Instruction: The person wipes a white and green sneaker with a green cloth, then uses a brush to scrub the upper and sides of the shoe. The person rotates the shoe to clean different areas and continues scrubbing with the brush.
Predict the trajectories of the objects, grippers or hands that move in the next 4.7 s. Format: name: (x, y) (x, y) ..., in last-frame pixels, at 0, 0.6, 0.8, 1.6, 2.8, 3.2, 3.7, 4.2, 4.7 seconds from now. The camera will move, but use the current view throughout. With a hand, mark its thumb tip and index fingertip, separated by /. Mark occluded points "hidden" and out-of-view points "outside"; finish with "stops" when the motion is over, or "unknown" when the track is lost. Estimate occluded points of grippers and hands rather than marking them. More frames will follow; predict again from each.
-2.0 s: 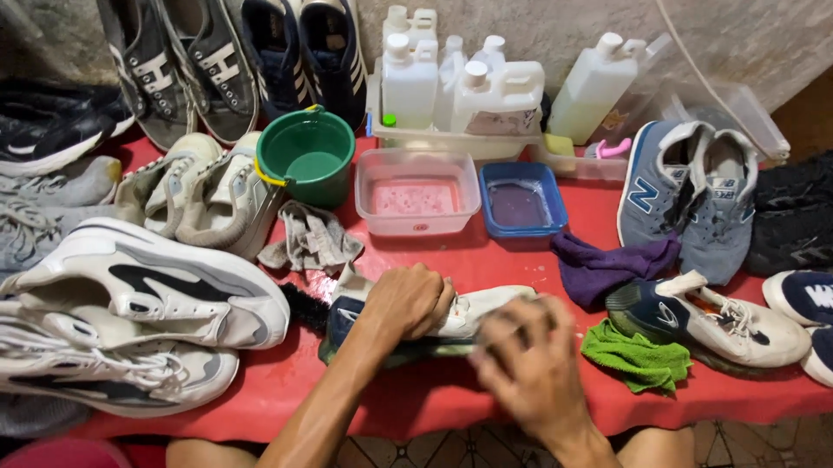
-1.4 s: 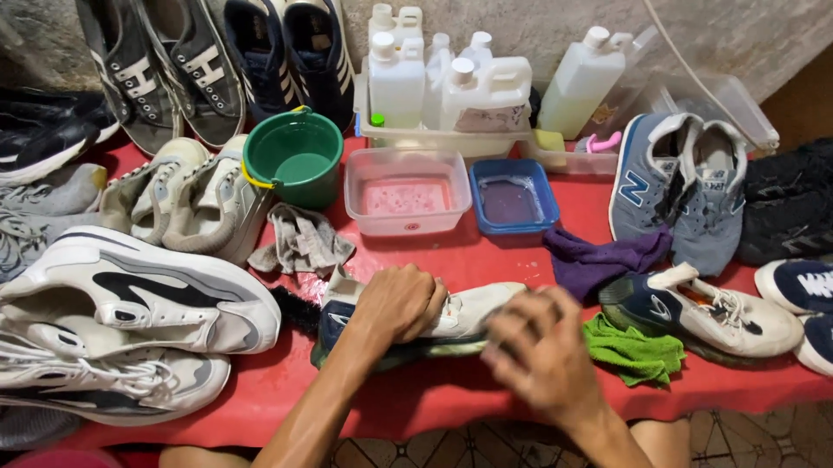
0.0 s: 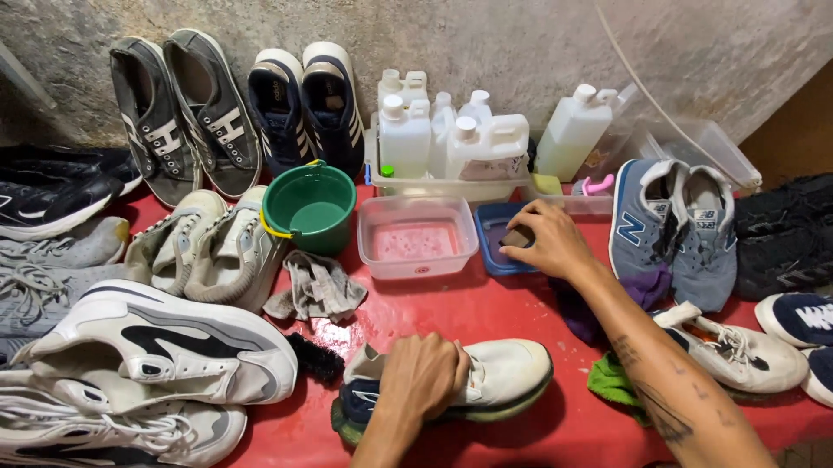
wooden scrub brush: (519, 237) (526, 299) (546, 341) (511, 385) (541, 354) (523, 378) (534, 376) (550, 361) (540, 357)
left hand: (462, 347)/(438, 372) (453, 333)/(430, 357) (451, 333)/(427, 357) (452, 337)/(430, 361) stops
right hand: (503, 250)/(511, 232) (513, 317)/(506, 293) (514, 370)/(513, 340) (488, 403)/(489, 375) (487, 383)/(497, 361) (505, 399)/(506, 371) (512, 401)/(514, 371) (520, 386)/(522, 357) (492, 380)/(502, 360)

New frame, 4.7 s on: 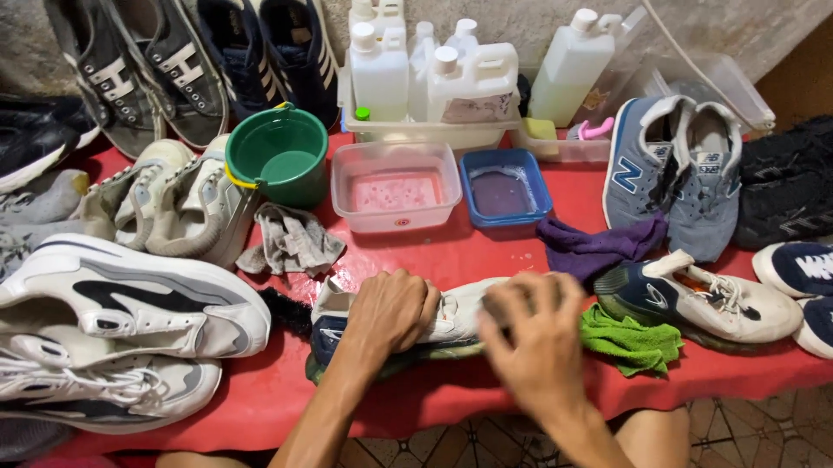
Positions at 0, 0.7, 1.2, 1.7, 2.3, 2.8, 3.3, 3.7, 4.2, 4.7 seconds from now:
wooden scrub brush: (518, 304) (498, 317) (482, 325) (488, 328) (495, 324) (503, 321) (504, 320) (468, 338) (462, 332) (460, 332)
right hand: (468, 328)/(479, 308) (452, 338)/(463, 310) (444, 345)/(455, 317) (451, 347)/(460, 320) (442, 345)/(453, 323) (451, 340)/(460, 318) (448, 339)/(458, 320) (437, 357)/(446, 337) (430, 356)/(441, 332) (429, 356)/(440, 330)

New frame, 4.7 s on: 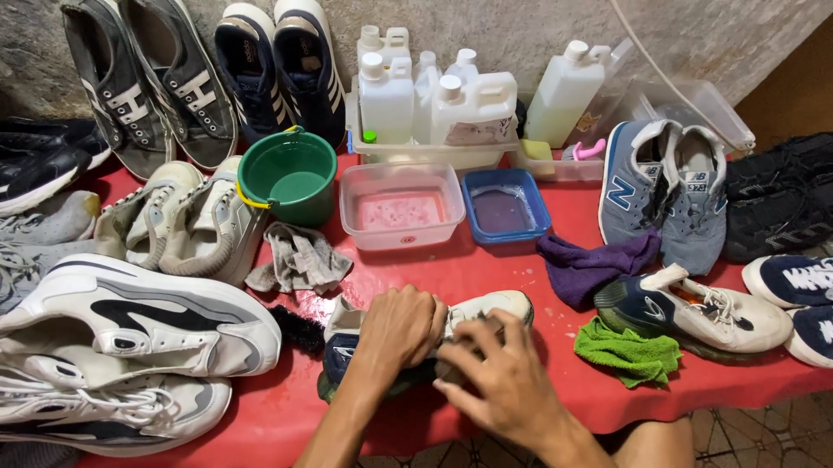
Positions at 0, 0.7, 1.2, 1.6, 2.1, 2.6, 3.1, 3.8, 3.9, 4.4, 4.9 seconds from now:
wooden scrub brush: (470, 347) (496, 339) (514, 326) (497, 350) (505, 348) (523, 337) (548, 314) (499, 334) (511, 325) (503, 330) (498, 337)
right hand: (440, 371)/(450, 345) (453, 364)/(462, 341) (465, 355)/(472, 335) (469, 368)/(475, 343) (482, 365)/(486, 340) (495, 361)/(499, 334) (512, 338)/(512, 320) (465, 354)/(474, 328) (464, 355)/(472, 334) (450, 361)/(461, 341) (448, 363)/(459, 340)

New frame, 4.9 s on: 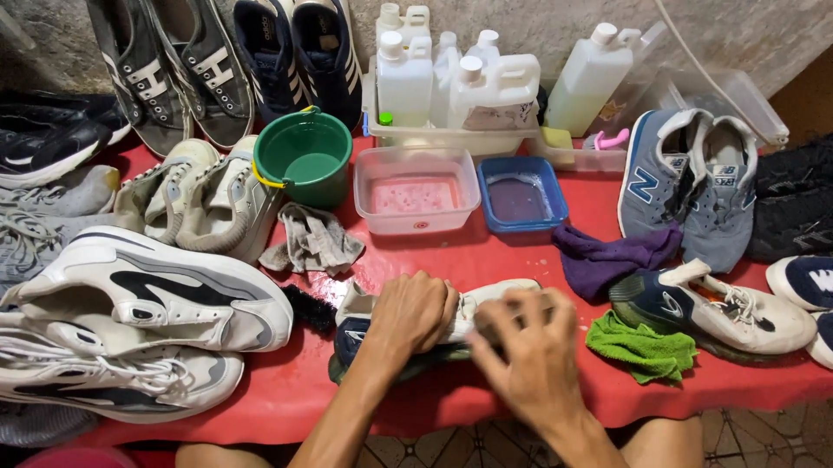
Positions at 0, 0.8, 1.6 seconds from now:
wooden scrub brush: (510, 324) (488, 335) (481, 345)

